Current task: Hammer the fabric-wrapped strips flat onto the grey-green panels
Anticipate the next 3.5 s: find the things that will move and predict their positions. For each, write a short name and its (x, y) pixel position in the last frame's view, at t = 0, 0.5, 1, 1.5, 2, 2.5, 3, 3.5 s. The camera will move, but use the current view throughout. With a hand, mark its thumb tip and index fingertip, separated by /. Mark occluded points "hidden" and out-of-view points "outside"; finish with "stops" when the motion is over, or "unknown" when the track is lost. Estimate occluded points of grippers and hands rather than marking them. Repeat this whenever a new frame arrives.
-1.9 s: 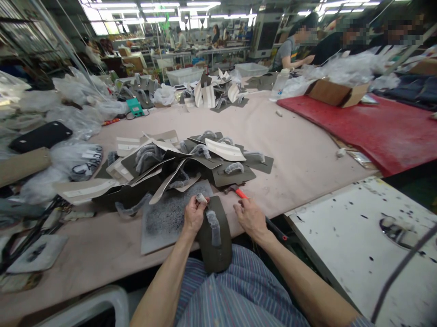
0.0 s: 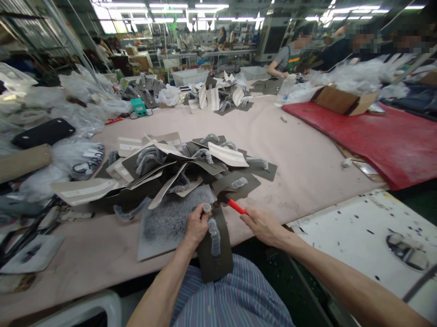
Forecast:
claw hammer with red and black handle: (240, 210) (255, 215) (255, 215) (255, 215) (252, 213) (250, 219) (236, 205) (236, 213)
grey-green panel with wrapped strip and beige back: (215, 242) (217, 242) (203, 234) (213, 235) stops
small white-wrapped metal punch: (206, 209) (207, 208) (183, 201) (201, 203) (201, 203) (204, 203) (207, 205) (208, 207)
left hand: (209, 212)/(211, 208) (211, 212)/(211, 205) (193, 204)/(188, 199) (206, 205)/(203, 200) (205, 203)/(205, 202) (208, 206)/(208, 203) (208, 209)/(210, 206) (209, 210)/(211, 206)
right hand: (242, 216)/(247, 223) (227, 232)/(217, 225) (217, 229)/(214, 227) (205, 234)/(211, 223) (252, 216)/(256, 214) (253, 227)/(256, 232) (238, 212)/(243, 218) (240, 213)/(244, 219)

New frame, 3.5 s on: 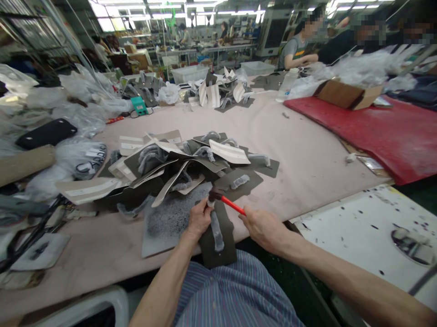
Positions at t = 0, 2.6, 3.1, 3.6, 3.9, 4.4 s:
claw hammer with red and black handle: (238, 209) hidden (250, 215) stops
grey-green panel with wrapped strip and beige back: (217, 233) hidden hidden (231, 241) (215, 243) (215, 236)
small white-wrapped metal punch: (210, 203) (188, 207) (188, 207) (187, 206) (176, 208) (201, 201)
left hand: (211, 206)/(213, 203) (193, 210)/(191, 203) (194, 209)/(190, 203) (194, 207)/(190, 203) (182, 205)/(175, 201) (206, 203)/(203, 199)

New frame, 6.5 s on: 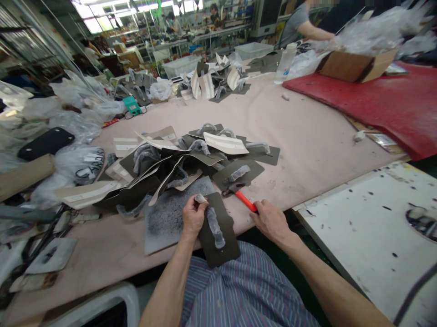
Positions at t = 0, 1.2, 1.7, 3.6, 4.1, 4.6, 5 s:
claw hammer with red and black handle: (251, 205) (235, 185) (246, 200) hidden hidden (249, 207) (249, 207)
grey-green panel with wrapped strip and beige back: (217, 230) (217, 231) (217, 230) hidden hidden hidden (216, 240)
small white-wrapped metal punch: (200, 200) (203, 202) (204, 201) (184, 204) stops
left hand: (206, 202)/(203, 198) (208, 204)/(207, 202) (208, 205)/(207, 198) (189, 207)/(188, 203) stops
right hand: (252, 212)/(256, 210) (234, 197)/(236, 200) (250, 205)/(251, 209) unknown

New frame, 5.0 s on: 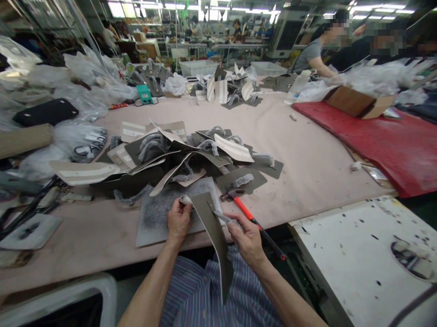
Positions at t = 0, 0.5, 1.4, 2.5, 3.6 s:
claw hammer with red and black handle: (247, 213) (247, 213) (247, 213) (241, 197) (243, 207)
grey-green panel with wrapped strip and beige back: (217, 242) (213, 235) (216, 228) (217, 233) (219, 233)
small white-wrapped metal punch: (185, 200) (194, 199) (202, 199) (206, 201) (208, 202)
left hand: (191, 203)/(188, 199) (199, 201)/(193, 194) (206, 201)/(204, 197) (208, 206)/(210, 203) (210, 206)/(211, 194)
right hand: (229, 223)/(224, 217) (210, 227)/(211, 218) (210, 231)/(212, 218) (247, 206)/(251, 212) (246, 214)/(247, 218)

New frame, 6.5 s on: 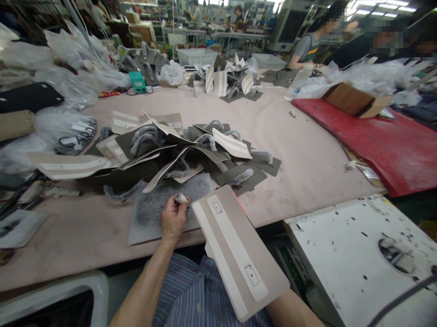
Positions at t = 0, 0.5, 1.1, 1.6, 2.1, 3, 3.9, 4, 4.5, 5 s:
grey-green panel with wrapped strip and beige back: hidden hidden (217, 230) (207, 238) (207, 234) stops
small white-wrapped metal punch: (180, 199) (180, 198) (177, 199) (181, 197) (190, 205) (188, 206) (176, 208) stops
left hand: (187, 201)/(183, 197) (187, 202)/(184, 197) (184, 200)/(179, 196) (187, 199)/(180, 193) (196, 207)/(189, 202) (191, 209)/(183, 199) (174, 210)/(175, 204) (174, 210)/(175, 204) (175, 211)/(177, 206) (178, 207)/(176, 208)

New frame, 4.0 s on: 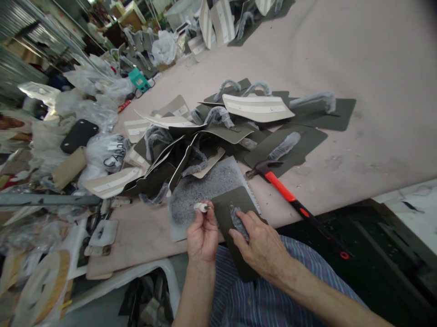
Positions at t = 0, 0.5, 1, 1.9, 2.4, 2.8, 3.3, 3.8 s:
grey-green panel with wrapped strip and beige back: (240, 232) (240, 232) (240, 232) (242, 231) (242, 232) (242, 233) (244, 238) (248, 240)
small white-wrapped metal punch: (201, 208) (203, 208) (201, 210) (211, 202) (217, 203) (221, 202) stops
left hand: (201, 210)/(199, 204) (202, 210)/(201, 207) (201, 209)/(198, 211) (216, 201)/(206, 199) (222, 203)/(212, 199) (228, 205)/(219, 198) (228, 206)/(225, 199) (229, 206)/(226, 200)
right hand: (235, 229)/(236, 213) (235, 229)/(236, 214) (235, 228)/(235, 212) (235, 229)/(235, 213) (235, 228)/(236, 214) (236, 229)/(236, 215) (237, 232)/(237, 216) (297, 212)/(303, 205)

